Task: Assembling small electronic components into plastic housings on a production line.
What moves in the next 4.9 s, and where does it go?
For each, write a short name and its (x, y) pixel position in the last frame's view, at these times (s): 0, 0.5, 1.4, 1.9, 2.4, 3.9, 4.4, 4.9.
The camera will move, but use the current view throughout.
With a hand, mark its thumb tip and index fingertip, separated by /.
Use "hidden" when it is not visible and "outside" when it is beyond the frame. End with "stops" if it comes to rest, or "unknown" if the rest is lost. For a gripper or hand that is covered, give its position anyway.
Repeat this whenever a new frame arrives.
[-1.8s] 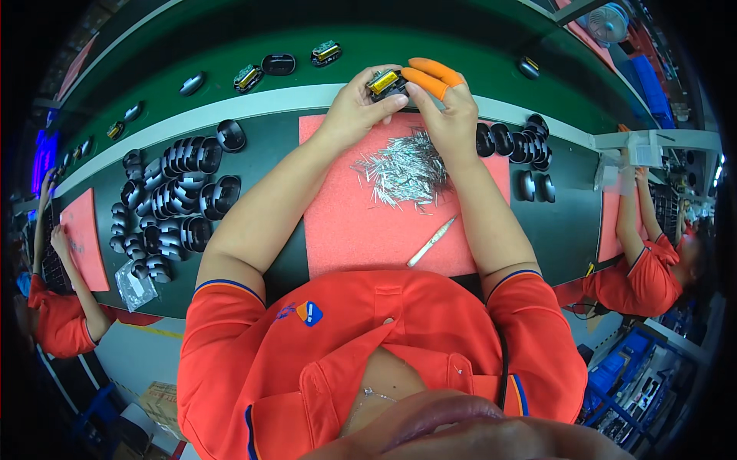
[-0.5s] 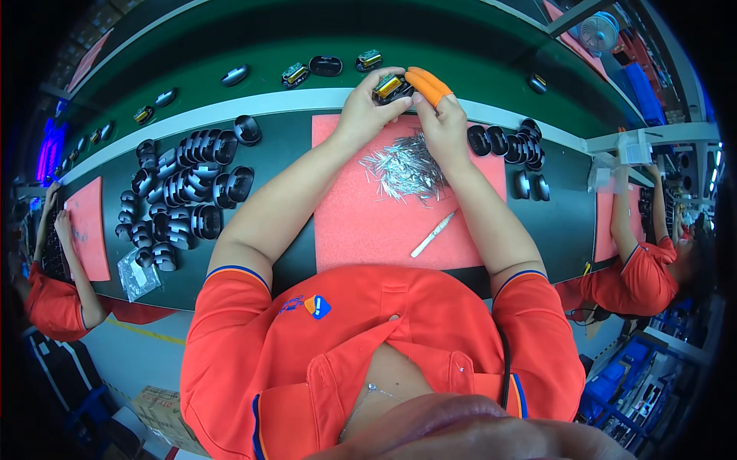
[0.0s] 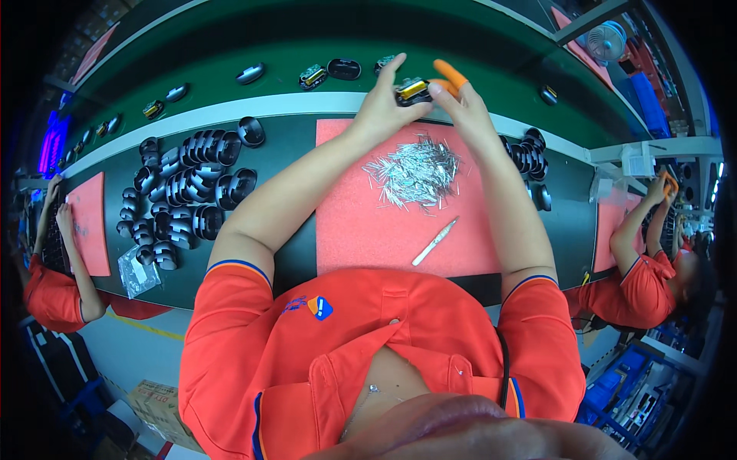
black case assembly with yellow battery: (412, 92) (478, 78) (514, 93) stops
black module with yellow battery: (385, 64) (421, 64) (376, 84) (379, 85) (386, 85) (463, 80) stops
dark gray oval lid: (343, 69) (343, 69) (399, 62) (390, 76) (397, 83) hidden hidden hidden
black module with yellow battery: (312, 77) (312, 77) (312, 77) (312, 77) (312, 77) (332, 89) (366, 93) (370, 93)
dark gray oval lid: (250, 74) (250, 74) (250, 74) (250, 74) (250, 74) (319, 63) (379, 90) (381, 85)
left hand: (433, 105)/(404, 55) (422, 75)/(416, 57) (376, 84)/(373, 72) (378, 86)/(377, 77) (383, 87)/(378, 75) (354, 93)/(348, 70) (369, 94)/(366, 79) (374, 98)/(371, 84)
right hand: (434, 90)/(437, 71) (482, 68)/(491, 61) (413, 69)/(418, 55) (397, 92)/(411, 69) (393, 99)/(409, 71) (325, 59)/(340, 55) (400, 95)/(411, 68) (390, 101)/(406, 77)

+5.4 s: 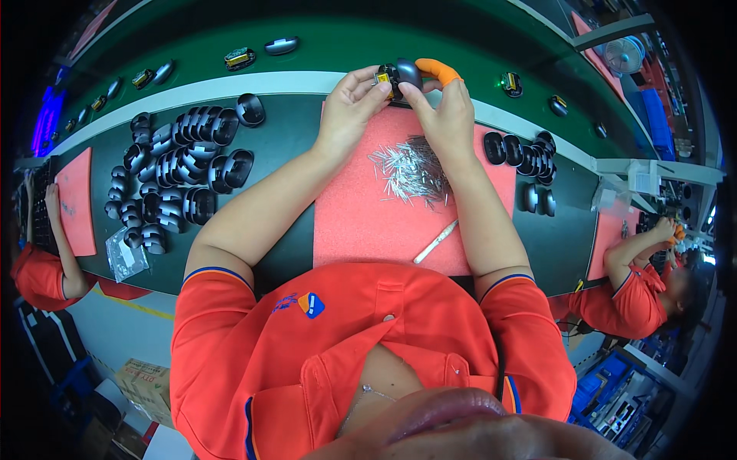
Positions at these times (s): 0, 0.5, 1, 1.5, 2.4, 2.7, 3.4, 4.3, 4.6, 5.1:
black module with yellow battery: (388, 80) (395, 87) (410, 71) (450, 55) (482, 68) stops
black module with yellow battery: (240, 59) (240, 59) (240, 59) (277, 53) (363, 66) (396, 81) (399, 85) (382, 74) (376, 76) (396, 93)
dark gray oval lid: (281, 46) (281, 46) (281, 46) (281, 46) (406, 55) (430, 79) (421, 79) (400, 78) (386, 85) (423, 96)
left hand: (386, 84)/(381, 70) (388, 85)/(388, 71) (367, 49)/(373, 49) (280, 57)/(277, 40) (360, 67)/(364, 54) (393, 83)/(389, 66) (396, 88)/(392, 70) (373, 67)/(383, 64) (368, 65)/(386, 67) (413, 110)/(405, 79)
right hand: (403, 89)/(425, 66) (407, 90)/(418, 73) (410, 85)/(419, 38) (439, 54)/(457, 26) (405, 51)/(409, 33) (424, 87)/(437, 66) (413, 89)/(434, 71) (437, 119)/(441, 114) (437, 112)/(442, 105) (430, 93)/(427, 82)

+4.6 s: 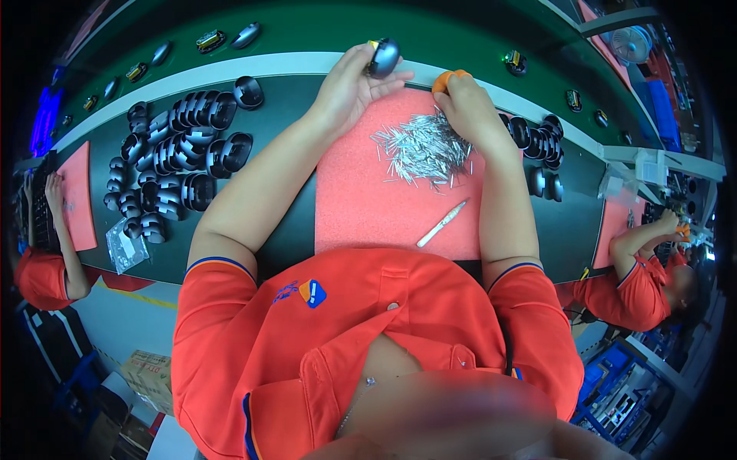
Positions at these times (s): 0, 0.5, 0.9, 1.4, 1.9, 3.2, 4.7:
black module with yellow battery: (375, 53) (398, 70) (397, 70) (393, 67) (384, 64) (535, 74) (535, 74)
dark gray oval lid: (386, 58) (417, 72) hidden hidden hidden hidden hidden
black module with yellow battery: (211, 41) (211, 41) (211, 41) (211, 41) (211, 41) outside (393, 60)
dark gray oval lid: (245, 36) (245, 36) (245, 36) (245, 36) (245, 36) (320, 21) (413, 51)
left hand: (367, 44)/(386, 46) (415, 89)/(406, 58) (415, 90)/(407, 59) (412, 85)/(402, 48) (404, 84)/(391, 56) outside (394, 66)/(388, 50)
right hand: (441, 92)/(445, 85) (433, 71)/(430, 61) (422, 76)/(421, 63) (421, 78)/(416, 59) (405, 81)/(406, 54) (309, 34)/(332, 20) (410, 70)/(431, 48)

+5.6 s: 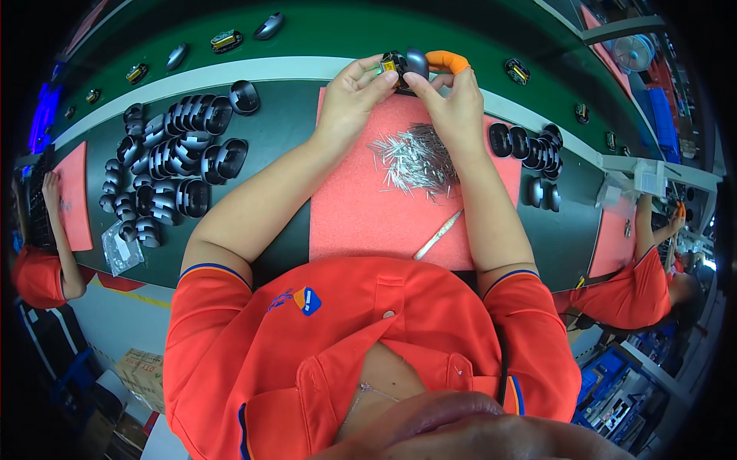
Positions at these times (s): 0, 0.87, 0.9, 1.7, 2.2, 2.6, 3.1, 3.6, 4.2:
black module with yellow battery: (393, 69) (402, 75) (402, 75) (378, 66) (397, 81) (398, 80) (394, 80) (387, 80) (432, 54)
dark gray oval lid: (416, 64) (425, 76) (425, 76) (397, 70) (418, 84) hidden hidden hidden hidden
left hand: (393, 72)/(389, 57) (397, 76)/(395, 58) (397, 76)/(394, 59) (370, 54)/(388, 57) (414, 97)/(407, 61) (414, 102)/(408, 67) (413, 101)/(408, 69) (408, 95)/(400, 66) (423, 89)/(412, 29)
right hand: (411, 78)/(434, 58) (416, 85)/(432, 58) (416, 85)/(432, 58) (435, 114)/(446, 108) (445, 76)/(440, 61) (419, 89)/(422, 74) (420, 88)/(420, 71) (410, 95)/(407, 74) (439, 59)/(447, 33)

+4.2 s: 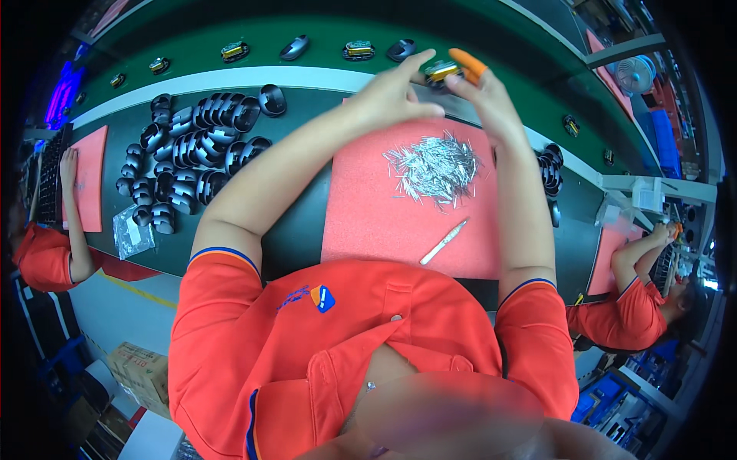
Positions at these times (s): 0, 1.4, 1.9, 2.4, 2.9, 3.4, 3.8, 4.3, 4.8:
black module with yellow battery: (442, 74) (557, 114) stops
black module with yellow battery: (358, 49) (410, 85) (410, 88) (411, 90) (391, 86) (408, 97) stops
dark gray oval lid: (401, 49) (432, 76) (429, 81) (421, 91) (404, 85) (423, 100) hidden hidden hidden
left hand: (433, 105)/(425, 50) (405, 87)/(405, 75) (405, 89)/(405, 80) (404, 85)/(406, 75) (386, 72)/(402, 74) (428, 115)/(424, 80) (426, 117)/(420, 86) (428, 118)/(422, 87) (425, 112)/(420, 80)
right hand: (448, 78)/(456, 55) (433, 92)/(446, 74) (423, 96)/(444, 80) (454, 98)/(456, 87) (451, 127)/(461, 123) (454, 95)/(452, 84) (433, 108)/(432, 98) (431, 109)/(432, 96) (431, 109)/(428, 91)

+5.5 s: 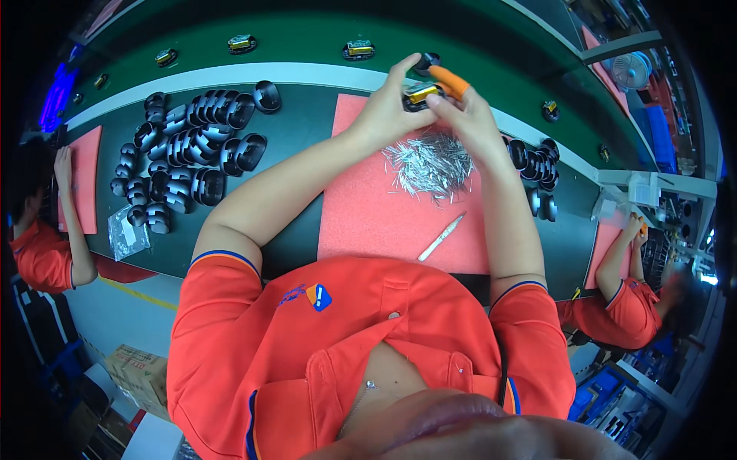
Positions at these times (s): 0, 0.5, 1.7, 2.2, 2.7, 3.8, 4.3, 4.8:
black module with yellow battery: (421, 94) (485, 70) (516, 85) stops
black module with yellow battery: (358, 49) (374, 46) (410, 85) (408, 85) (410, 85) (404, 83) (408, 83) (409, 89)
dark gray oval lid: (427, 62) (427, 62) (428, 77) (430, 79) (431, 77) (415, 86) (423, 84) (421, 89)
left hand: (439, 115)/(416, 58) (377, 53)/(371, 35) (404, 82)/(405, 70) (404, 84)/(404, 72) (406, 84)/(405, 71) (401, 77)/(407, 69) (402, 81)/(403, 68) (400, 82)/(406, 76)
right hand: (434, 93)/(440, 69) (489, 62)/(499, 56) (425, 88)/(440, 68) (423, 92)/(445, 71) (426, 91)/(446, 73) (428, 110)/(432, 100) (417, 98)/(433, 71) (422, 95)/(432, 73)

